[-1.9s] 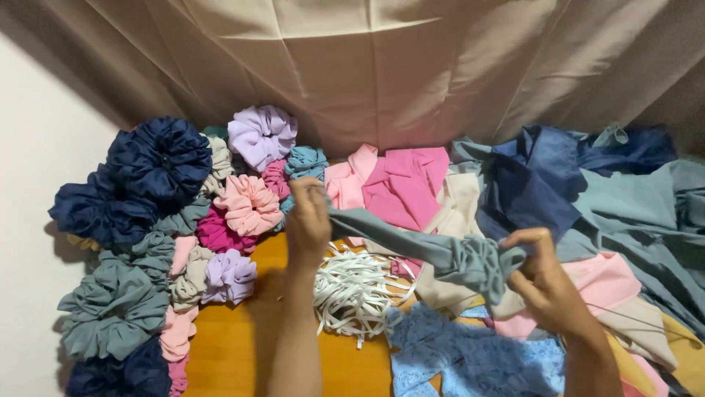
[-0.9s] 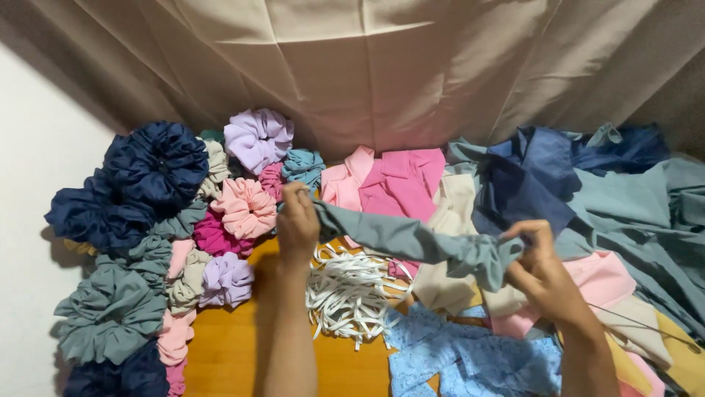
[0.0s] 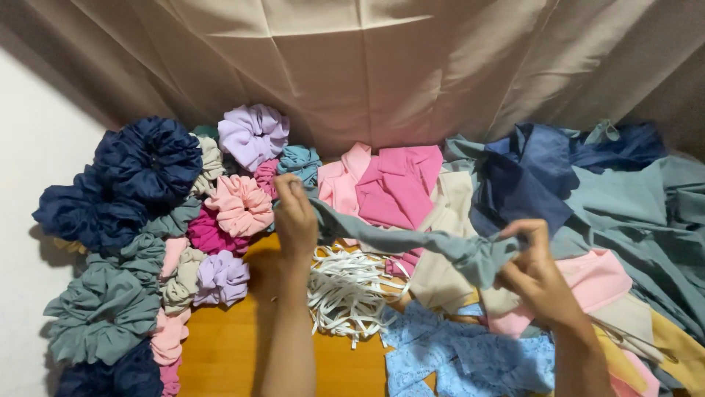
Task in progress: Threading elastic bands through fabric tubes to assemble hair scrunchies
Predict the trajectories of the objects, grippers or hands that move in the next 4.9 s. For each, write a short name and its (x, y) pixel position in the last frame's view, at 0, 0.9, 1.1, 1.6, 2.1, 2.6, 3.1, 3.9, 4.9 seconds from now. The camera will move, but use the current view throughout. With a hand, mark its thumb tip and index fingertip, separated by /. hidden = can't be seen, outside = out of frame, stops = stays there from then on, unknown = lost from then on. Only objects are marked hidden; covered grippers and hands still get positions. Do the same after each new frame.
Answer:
gray-green fabric scrunchie tube: (413, 241) (407, 244) (443, 246) (398, 233) (422, 255) (446, 256) (392, 240) (434, 265) (428, 265)
white elastic band: hidden hidden hidden hidden hidden hidden (435, 266) (440, 244) (437, 230)
thin metal threading rod: (584, 312) (556, 321) (559, 321) (576, 330) (573, 332) (571, 321) (567, 328) (526, 329) (526, 329)
left hand: (300, 188)/(306, 184) (344, 193)/(354, 188) (426, 238)/(443, 236) (316, 191)/(320, 187) (381, 219)/(385, 216) (432, 240)/(439, 235) (356, 206)/(359, 203) (436, 242)/(442, 240) (438, 237)/(437, 223)
right hand: (497, 262)/(506, 237) (469, 270)/(467, 248) (470, 268)/(471, 238) (488, 263)/(494, 239) (485, 263)/(491, 242) (470, 266)/(477, 247) (459, 271)/(461, 261) (450, 251)/(445, 243) (442, 236)/(447, 213)

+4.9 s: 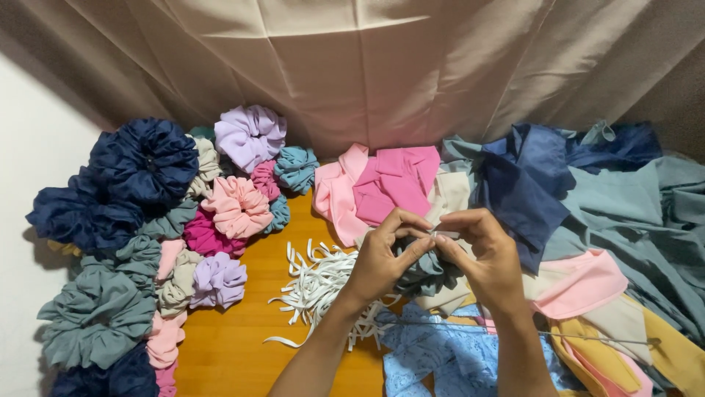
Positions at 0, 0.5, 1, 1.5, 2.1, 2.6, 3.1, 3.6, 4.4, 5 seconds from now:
gray-green fabric scrunchie tube: (425, 268) (426, 266) (424, 271) (425, 270) (429, 265) (426, 302) (435, 297) (421, 319) (417, 280) (423, 268)
white elastic band: (434, 233) (431, 231) (429, 235) (433, 234) (424, 231) (472, 239) (473, 239) (443, 243) (423, 224) (432, 222)
left hand: (434, 241)/(433, 226) (431, 238)/(430, 232) (428, 236)/(425, 234) (431, 237)/(422, 238) (432, 253)/(425, 226) (446, 265)/(440, 263) (450, 254)/(458, 258) (437, 263)/(444, 267) (422, 239)/(430, 224) (422, 231)/(432, 224)
right hand: (438, 239)/(444, 216) (436, 232)/(432, 228) (431, 238)/(429, 233) (429, 244)/(429, 232) (427, 238)/(429, 239) (517, 203)/(520, 209) (506, 211)/(506, 217) (466, 218)/(468, 220) (431, 242)/(439, 239) (439, 238)/(448, 236)

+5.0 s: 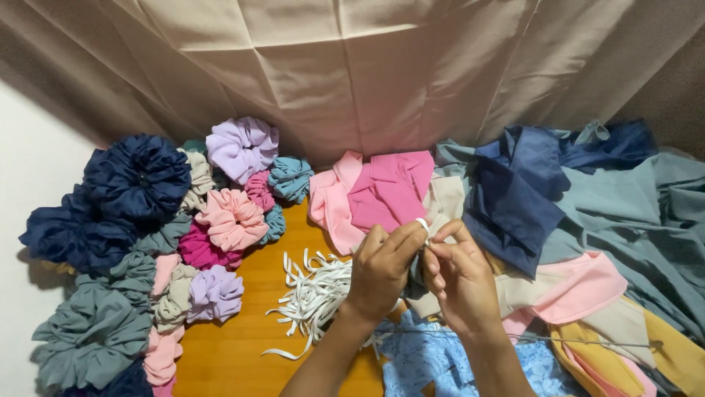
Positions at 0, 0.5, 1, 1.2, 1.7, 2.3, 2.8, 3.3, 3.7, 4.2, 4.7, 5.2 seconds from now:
gray-green fabric scrunchie tube: (416, 276) (419, 288) (424, 291) (421, 288) (414, 269) (408, 266) (411, 272) (412, 274) (414, 274) (416, 283) (418, 279) (407, 266)
white elastic band: (424, 228) (413, 249) (422, 259) (421, 253) (418, 234) (416, 224) (413, 228) (419, 236) (419, 242) (421, 244) (420, 243) (408, 235)
left hand: (415, 238)/(425, 231) (408, 245)/(416, 249) (417, 252)/(422, 258) (415, 244)/(425, 251) (407, 230)/(416, 231) (417, 231)/(408, 228) (419, 235)/(406, 230) (422, 239)/(416, 233) (425, 249)/(423, 239) (421, 244)/(425, 241) (419, 240)/(425, 238) (408, 237)/(410, 235)
right hand: (432, 244)/(441, 242) (427, 259)/(416, 233) (425, 261)/(425, 258) (428, 249)/(428, 248) (426, 234)/(431, 230) (424, 229)/(421, 233) (423, 238)/(418, 239) (426, 238)/(420, 240) (424, 237)/(421, 240) (423, 244)/(425, 242) (426, 232)/(422, 232) (414, 228)/(413, 221)

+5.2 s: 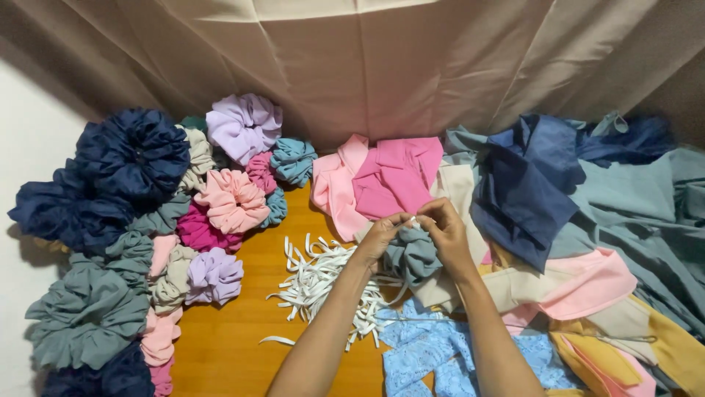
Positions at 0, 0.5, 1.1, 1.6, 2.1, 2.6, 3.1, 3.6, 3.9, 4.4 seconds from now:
gray-green fabric scrunchie tube: (412, 253) (411, 250) (420, 251) (421, 256) (425, 264) (425, 265) (420, 255) (424, 264) (426, 265) (421, 253)
white elastic band: (414, 222) (409, 216) (421, 220) (421, 225) (429, 226) (435, 224) (431, 212) (432, 224) (433, 224) (421, 221)
left hand: (414, 223)/(416, 222) (414, 220)/(411, 218) (425, 227)/(420, 223) (416, 226)/(412, 219) (425, 232)/(423, 233) (428, 236)/(425, 239) (419, 226)/(417, 226) (428, 233)/(424, 238) (428, 235)/(425, 238) (416, 224)/(416, 228)
right hand: (421, 215)/(420, 207) (415, 216)/(416, 214) (431, 207)/(432, 206) (418, 222)/(418, 218) (432, 209)/(433, 218) (438, 203)/(441, 215) (419, 217)/(421, 223) (435, 205)/(437, 216) (439, 202)/(440, 213) (424, 209)/(423, 210)

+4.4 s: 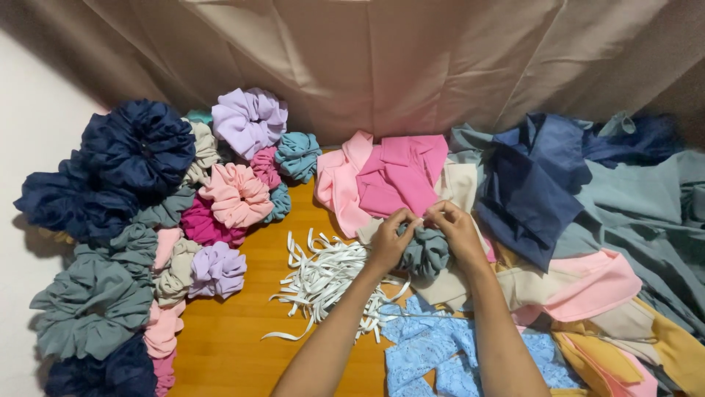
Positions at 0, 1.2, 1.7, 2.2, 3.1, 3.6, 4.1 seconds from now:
gray-green fabric scrunchie tube: (424, 250) (414, 233) (424, 220) (424, 215) (426, 228) (417, 229) (417, 238)
white elastic band: (424, 218) (410, 209) hidden hidden hidden hidden hidden
left hand: (419, 222)/(419, 225) (390, 207)/(392, 203) (425, 223)/(414, 207) (404, 211)/(391, 212) (420, 215)/(416, 198) (395, 205)/(391, 199) (425, 225)/(422, 224)
right hand: (427, 206)/(426, 208) (411, 224)/(418, 199) (447, 198)/(441, 199) (457, 202)/(455, 197) (436, 210)/(440, 198) (424, 221)/(429, 196) (430, 213)/(428, 206)

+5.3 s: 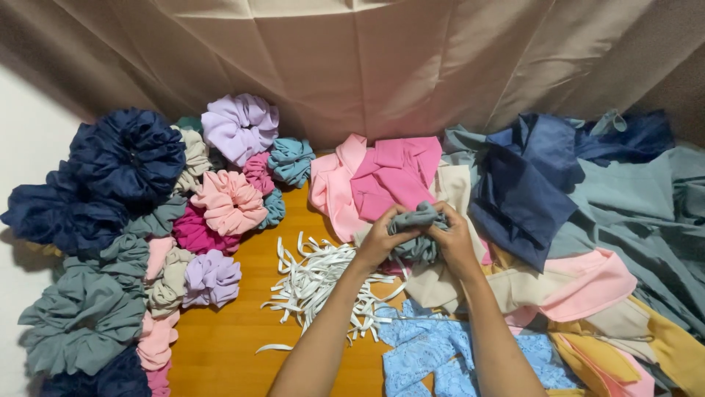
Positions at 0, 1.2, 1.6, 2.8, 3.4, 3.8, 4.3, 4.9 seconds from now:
left hand: (420, 234)/(406, 208) (419, 232)/(410, 223) (415, 231)/(407, 219) (415, 226)/(408, 211) (415, 226)/(415, 206) (416, 234)/(409, 203) (394, 209)/(389, 209) (423, 234)/(409, 206)
right hand: (415, 223)/(422, 215) (459, 199)/(460, 199) (418, 231)/(421, 195) (439, 211)/(444, 204) (421, 221)/(422, 207) (434, 213)/(425, 191) (431, 208)/(433, 197) (443, 211)/(442, 200)

